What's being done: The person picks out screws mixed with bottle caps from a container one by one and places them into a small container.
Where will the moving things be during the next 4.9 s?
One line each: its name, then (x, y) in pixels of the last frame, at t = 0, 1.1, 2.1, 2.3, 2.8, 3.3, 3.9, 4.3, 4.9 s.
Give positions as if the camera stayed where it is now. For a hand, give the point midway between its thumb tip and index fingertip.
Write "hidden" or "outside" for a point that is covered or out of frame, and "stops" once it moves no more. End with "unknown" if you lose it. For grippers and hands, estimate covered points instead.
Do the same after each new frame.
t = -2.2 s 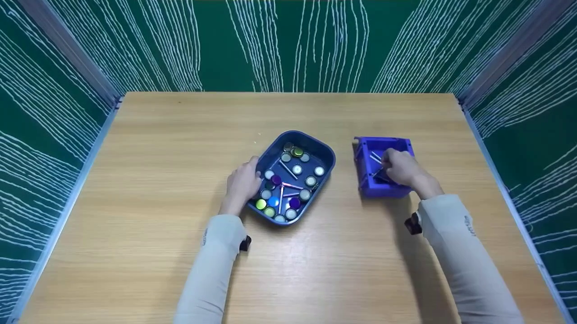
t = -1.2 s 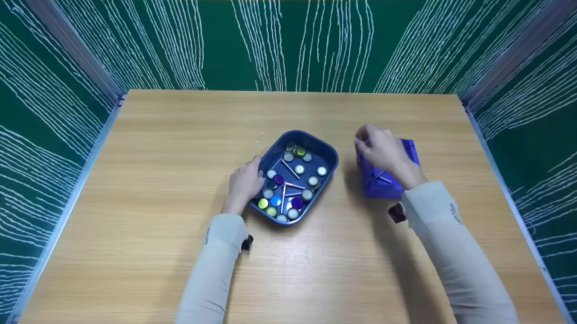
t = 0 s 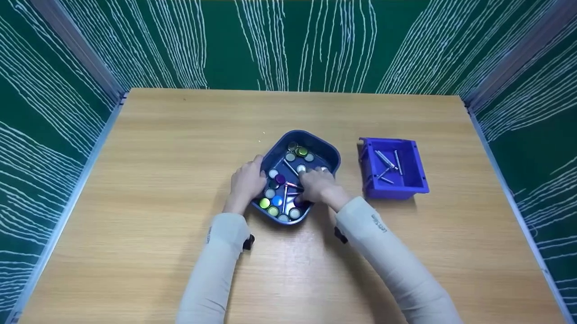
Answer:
short silver screw: (293, 193) hidden (300, 160) (312, 154) (356, 136) (380, 144) hidden hidden hidden
right hand: (310, 188) (308, 176) (314, 164) (325, 160) (368, 142) (392, 149) (394, 160) (393, 142) (342, 150)

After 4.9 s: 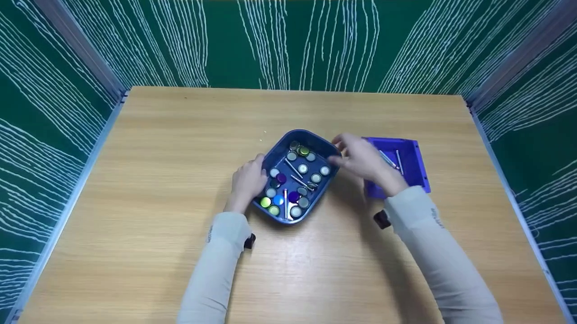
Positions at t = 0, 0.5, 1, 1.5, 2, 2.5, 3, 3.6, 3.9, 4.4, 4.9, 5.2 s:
long silver screw: (286, 204) (286, 204) (286, 204) (286, 208) (287, 197) (288, 174) (310, 151) (351, 128) (378, 125) (390, 147) hidden hidden
right hand: (343, 149) (301, 187) (295, 201) (302, 200) (302, 195) (306, 176) (325, 157) (365, 135) (388, 132) (397, 155) (401, 162) (401, 154)

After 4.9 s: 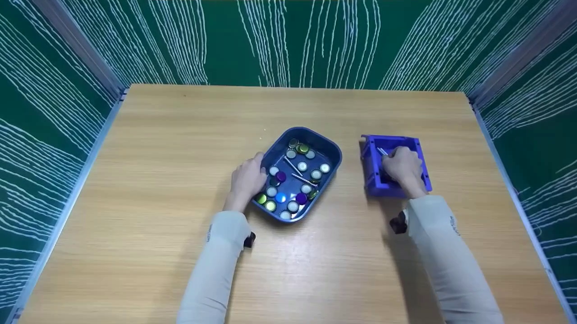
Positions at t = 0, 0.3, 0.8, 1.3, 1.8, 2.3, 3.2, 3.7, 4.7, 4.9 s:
long silver screw: (304, 180) (304, 180) (304, 180) (304, 180) (304, 180) (304, 180) (295, 174) (295, 161) (365, 120) (380, 122)
right hand: (402, 160) (402, 152) (384, 135) (335, 148) (315, 169) (316, 183) (310, 177) (310, 166) (375, 127) (390, 128)

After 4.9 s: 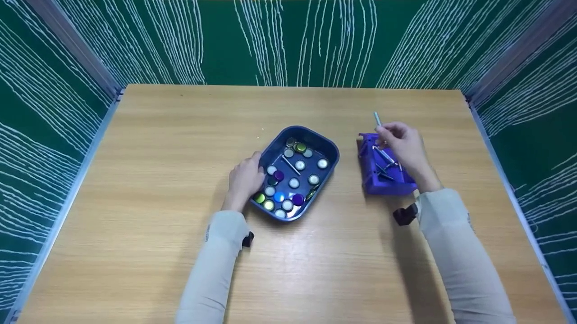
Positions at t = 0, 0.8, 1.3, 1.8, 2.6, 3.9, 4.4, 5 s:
right hand: (387, 127) (400, 161) (400, 146) (385, 136) (321, 149) (303, 171) stops

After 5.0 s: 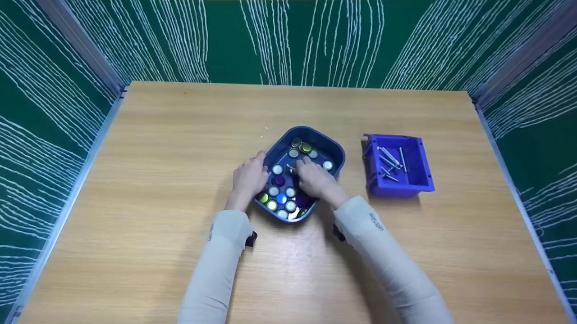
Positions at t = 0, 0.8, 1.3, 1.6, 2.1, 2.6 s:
silver bolt with wide head: (291, 168) (295, 155) (317, 145) (336, 138) (374, 137) (392, 149)
right hand: (309, 172) (307, 159) (328, 150) (347, 143) (384, 141) (403, 153)

